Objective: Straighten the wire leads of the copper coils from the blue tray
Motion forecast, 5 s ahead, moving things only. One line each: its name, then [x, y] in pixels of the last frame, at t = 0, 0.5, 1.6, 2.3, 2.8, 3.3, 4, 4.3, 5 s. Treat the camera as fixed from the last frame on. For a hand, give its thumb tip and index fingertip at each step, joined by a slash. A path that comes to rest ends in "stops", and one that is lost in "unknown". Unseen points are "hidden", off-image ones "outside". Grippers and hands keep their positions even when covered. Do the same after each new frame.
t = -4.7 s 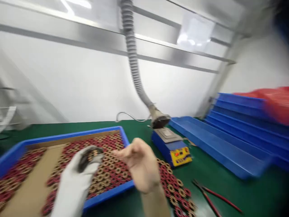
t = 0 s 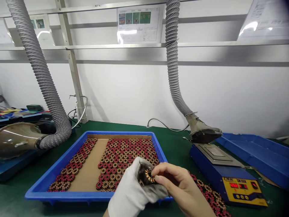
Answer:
left hand: [165, 188]/[151, 170] [158, 173]/[155, 172] [153, 169]/[153, 167] [162, 186]/[153, 175] [169, 187]/[152, 168] [153, 171]/[157, 171] [151, 170]/[157, 171] [151, 169]/[156, 174] [153, 178]/[158, 169]
right hand: [153, 174]/[152, 182] [156, 168]/[157, 182] [161, 164]/[157, 166] [160, 171]/[156, 179] [156, 170]/[156, 183] [157, 171]/[156, 182] [158, 169]/[158, 186] [158, 168]/[158, 184] [159, 172]/[161, 186]

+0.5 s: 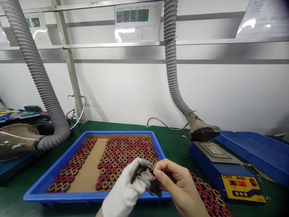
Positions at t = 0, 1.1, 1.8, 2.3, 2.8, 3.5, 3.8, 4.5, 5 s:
copper wire coil: [153, 173] [151, 173] [150, 176] [151, 174] [152, 176] [154, 177] [153, 176] [148, 173] [157, 182]
left hand: [157, 172]/[154, 172] [152, 168]/[152, 166] [161, 186]/[152, 174] [168, 186]/[151, 167] [152, 171]/[156, 170] [150, 170]/[156, 170] [150, 169]/[155, 173] [151, 178]/[157, 169] [176, 192]/[160, 184]
right hand: [155, 168]/[156, 182] [160, 163]/[156, 165] [159, 170]/[155, 178] [155, 170]/[155, 182] [156, 171]/[155, 182] [157, 169]/[158, 186] [157, 167]/[158, 183] [158, 172]/[160, 185] [156, 175]/[151, 183]

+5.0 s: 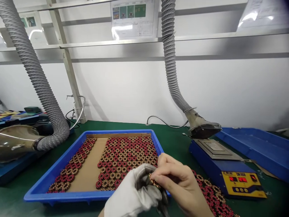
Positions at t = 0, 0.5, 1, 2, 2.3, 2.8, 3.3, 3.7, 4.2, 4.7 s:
copper wire coil: [154, 180] [152, 180] [151, 175] [154, 176] [153, 175] [153, 175] [149, 172] [146, 176] [151, 176] [152, 176]
left hand: [173, 190]/[159, 182] [166, 183]/[154, 175] [151, 169]/[151, 171] [151, 166]/[153, 172] [151, 167]/[154, 171] [150, 166]/[153, 169] [156, 173]/[155, 166] [149, 175]/[152, 174] [150, 175]/[158, 174] [154, 173]/[159, 177]
right hand: [154, 173]/[149, 181] [154, 175]/[153, 184] [154, 172]/[155, 185] [156, 162]/[156, 178] [155, 163]/[155, 176] [156, 162]/[158, 177] [158, 168]/[156, 181] [157, 167]/[151, 173] [153, 166]/[150, 170] [155, 164]/[155, 177]

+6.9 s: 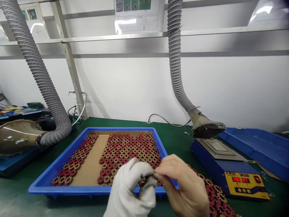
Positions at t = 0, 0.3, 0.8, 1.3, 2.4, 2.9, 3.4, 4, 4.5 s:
copper wire coil: [143, 180] [137, 180] [136, 178] [140, 186] [137, 183] hidden hidden hidden [138, 182]
left hand: [142, 178]/[152, 177] [138, 175]/[148, 176] [139, 174]/[147, 177] [139, 176]/[146, 181] [137, 179]/[147, 182] [139, 175]/[146, 178] [144, 178]/[149, 180] [142, 180]/[150, 183] [140, 180]/[149, 183]
right hand: [159, 171]/[154, 178] [162, 170]/[158, 170] [156, 173]/[150, 176] [154, 171]/[150, 179] [155, 174]/[150, 177] [163, 163]/[166, 184] [157, 167]/[162, 188] [156, 172]/[158, 190] [155, 180]/[152, 184]

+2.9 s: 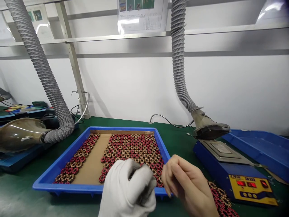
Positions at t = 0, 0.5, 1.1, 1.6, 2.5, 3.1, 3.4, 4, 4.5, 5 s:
copper wire coil: hidden hidden hidden [141, 183] [144, 180] [149, 167] [147, 165] [147, 162] [141, 169] [153, 165]
left hand: [141, 176]/[148, 179] [146, 178]/[151, 181] [144, 181]/[152, 184] [142, 180]/[152, 184] [150, 192]/[154, 190] [147, 162]/[152, 161] [146, 163]/[145, 153] [144, 165]/[147, 165] [140, 161]/[141, 162] [146, 175]/[149, 163]
right hand: [166, 164]/[169, 186] [160, 168]/[164, 189] [159, 173]/[161, 191] [158, 181]/[154, 185] [162, 178]/[160, 187] [149, 173]/[150, 159] [144, 173]/[144, 159] [147, 167]/[145, 155] [141, 176]/[141, 161] [158, 164]/[150, 156]

